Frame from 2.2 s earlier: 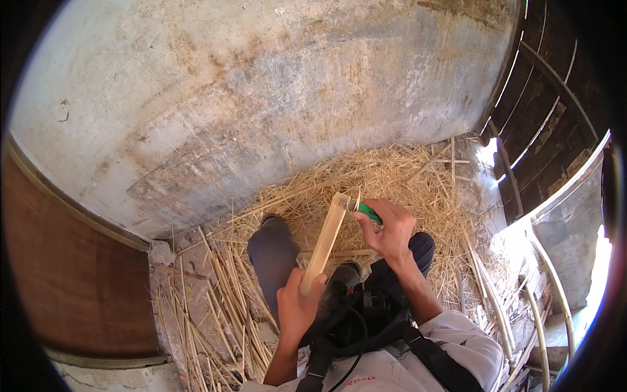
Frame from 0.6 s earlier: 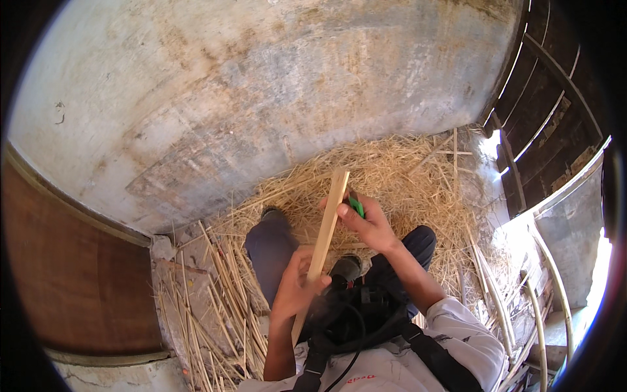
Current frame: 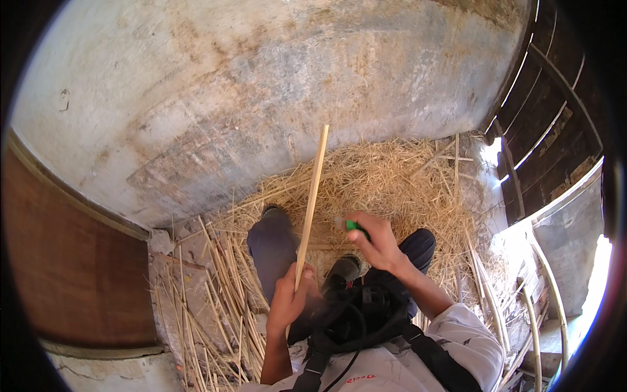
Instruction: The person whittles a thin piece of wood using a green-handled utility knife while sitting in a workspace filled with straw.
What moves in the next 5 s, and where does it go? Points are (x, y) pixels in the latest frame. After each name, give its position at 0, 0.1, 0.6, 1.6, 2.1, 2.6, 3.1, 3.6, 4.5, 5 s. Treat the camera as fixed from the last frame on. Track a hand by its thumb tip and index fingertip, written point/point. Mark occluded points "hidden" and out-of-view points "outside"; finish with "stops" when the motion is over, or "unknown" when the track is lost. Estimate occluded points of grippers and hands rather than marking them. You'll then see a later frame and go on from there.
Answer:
long flat bamboo strip: (308, 223) (317, 223) (327, 225) (326, 228) (326, 232) (320, 245) (309, 249) (328, 248) (334, 241) (327, 244)
green-handled utility knife: (357, 228) (346, 248) (341, 247) (342, 254) (346, 238) (369, 186) (401, 169) (364, 199) (379, 203) (365, 219)
left hand: (310, 273)/(312, 269) (314, 272)/(313, 270) (319, 271)/(315, 271) (321, 272)/(323, 268) (323, 272)/(319, 272) (315, 281)/(311, 287) (306, 285)/(302, 289) (317, 280)/(311, 284) (317, 272)/(314, 276) (320, 268)/(313, 270)
right hand: (346, 236)/(343, 223) (338, 256)/(339, 240) (333, 255)/(337, 240) (333, 263)/(338, 247) (347, 234)/(357, 224) (359, 187)/(364, 179) (392, 170)/(400, 167) (360, 204)/(361, 193) (355, 210)/(353, 203) (356, 223)/(357, 213)

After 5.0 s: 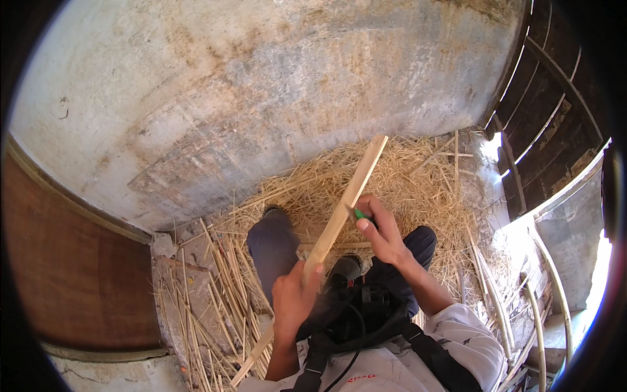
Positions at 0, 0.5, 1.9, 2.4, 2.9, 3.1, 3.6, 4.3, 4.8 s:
long flat bamboo strip: (324, 243) (321, 234) (316, 248) (317, 261) (318, 251) (315, 241) (316, 244) (317, 258) (313, 256)
green-handled utility knife: (362, 217) (345, 246) (365, 204) (409, 159) (356, 224) (343, 249) (348, 239) (380, 183) (379, 200)
left hand: (318, 267)/(312, 269) (316, 262)/(313, 265) (312, 275)/(307, 286) (311, 288)/(304, 298) (314, 275)/(305, 280) (314, 270)/(306, 274) (315, 270)/(305, 278) (314, 286)/(306, 290) (312, 280)/(302, 286)
right hand: (352, 222)/(353, 211) (336, 255)/(344, 242) (354, 207)/(363, 201) (400, 152)/(403, 155) (346, 232)/(351, 219) (337, 257)/(342, 244) (340, 245)/(348, 234) (368, 182)/(373, 179) (368, 203)/(369, 197)

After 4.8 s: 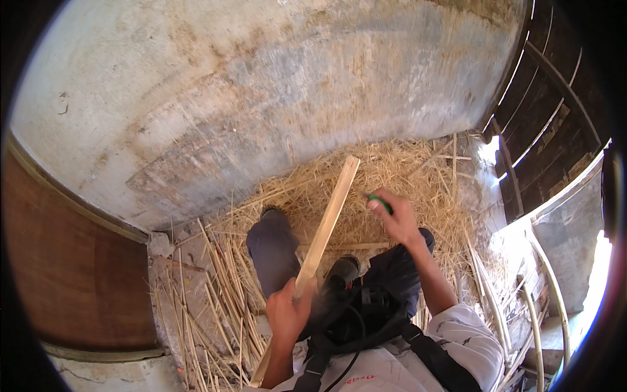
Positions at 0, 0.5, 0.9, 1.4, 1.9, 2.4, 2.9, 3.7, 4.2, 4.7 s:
long flat bamboo strip: (313, 257) (316, 245) (323, 240) (324, 239) (321, 243) (323, 254) (322, 258) (310, 244) (317, 243) (334, 231)
green-handled utility knife: (379, 202) (343, 252) (344, 257) (347, 248) (348, 237) (375, 189) (408, 159) (339, 228) (353, 223) (377, 213)
left hand: (312, 281)/(302, 287) (315, 273)/(306, 276) (316, 273)/(317, 274) (315, 273)/(317, 276) (311, 276)/(314, 284) (312, 286)/(311, 298) (306, 294)/(306, 311) (310, 273)/(309, 271) (312, 286)/(321, 281) (316, 289)/(320, 275)
right hand: (368, 204)/(370, 199) (337, 260)/(340, 245) (336, 266)/(339, 251) (339, 256)/(345, 243) (339, 245)/(346, 232) (363, 192)/(369, 186) (397, 151)/(400, 153) (317, 234)/(311, 226) (324, 229)/(319, 230) (345, 218)/(341, 215)

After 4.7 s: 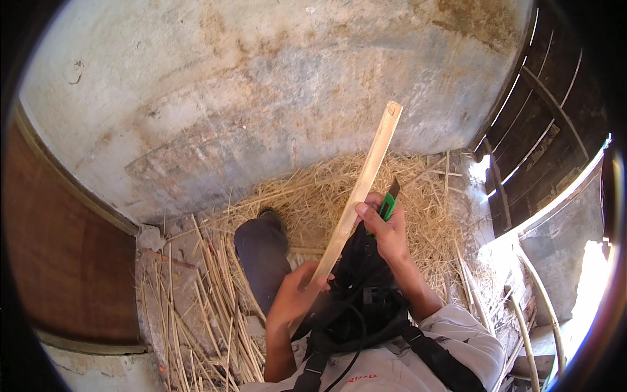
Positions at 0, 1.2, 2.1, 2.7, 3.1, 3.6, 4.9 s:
long flat bamboo strip: (347, 221) (341, 177) (352, 208) (339, 188) (339, 196) (337, 197) (343, 202)
green-handled utility knife: (388, 205) (360, 196) (396, 162) (357, 204) (362, 193) (361, 193) (373, 195)
left hand: (325, 279)/(328, 266) (308, 254)/(313, 261) (319, 276)/(319, 284) (320, 263)/(320, 268) (317, 276)/(320, 277) (314, 276)/(318, 281) (319, 272)/(312, 279)
right hand: (360, 207)/(354, 206) (354, 200)/(355, 192) (391, 164)/(390, 166) (350, 208)/(355, 202) (356, 195)/(360, 190) stops

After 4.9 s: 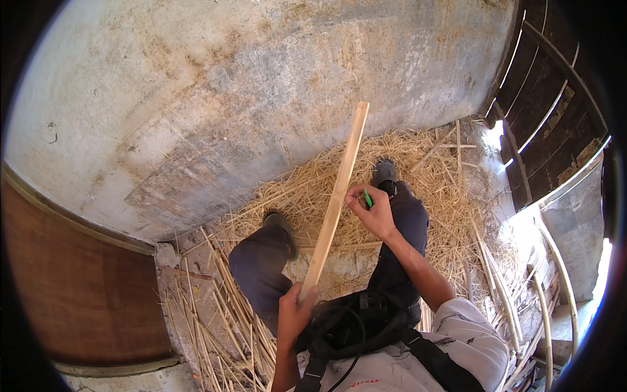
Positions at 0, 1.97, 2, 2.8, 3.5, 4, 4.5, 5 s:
long flat bamboo strip: (334, 211) (348, 197) (349, 196) (353, 210) (342, 161) (348, 135) (354, 135) (345, 136)
green-handled utility knife: (367, 199) (371, 195) (373, 193) (394, 178) (372, 193) (344, 260) (339, 273) (333, 274)
left hand: (315, 289)/(310, 295) (326, 284)/(317, 265) (327, 284)/(317, 264) (309, 296)/(310, 290) (314, 280)/(305, 265) (319, 279)/(308, 263) (318, 293)/(314, 275) (313, 296)/(309, 279)
right hand: (348, 199)/(350, 198) (353, 188)/(353, 201) (355, 186)/(355, 200) (386, 166)/(380, 175) (374, 180)/(354, 192) (338, 271)/(336, 255) (332, 286)/(335, 264) (332, 283)/(330, 266)

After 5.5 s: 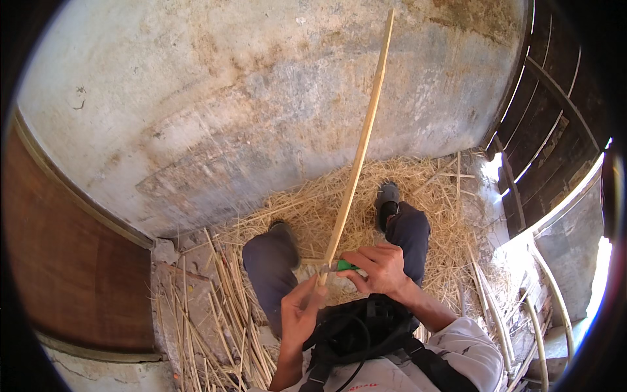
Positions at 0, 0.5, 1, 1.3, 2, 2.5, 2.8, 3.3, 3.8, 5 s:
long flat bamboo strip: (362, 149) (358, 183) (379, 165) (379, 166) (366, 178) (358, 203) (353, 202) (353, 196) (354, 197) (358, 218)
green-handled utility knife: (346, 266) (371, 222) (368, 234) (364, 237) (362, 239) (382, 202) (378, 206) (369, 215) (367, 230) (399, 185)
left hand: (323, 290)/(319, 276) (320, 303)/(321, 293) (326, 289)/(327, 274) (340, 266)/(342, 259) (335, 263)/(330, 270) (326, 290)/(319, 294) (319, 290)/(315, 294) (330, 297)/(321, 289) (337, 263)/(338, 257) (327, 294)/(323, 291)
right hand: (341, 273)/(346, 257) (362, 228)/(369, 218) (359, 242)/(366, 226) (357, 245)/(364, 231) (355, 245)/(361, 233) (375, 205)/(379, 197) (366, 212)/(368, 198) (348, 223)/(351, 221) (350, 238)/(353, 220) (388, 185)/(391, 183)

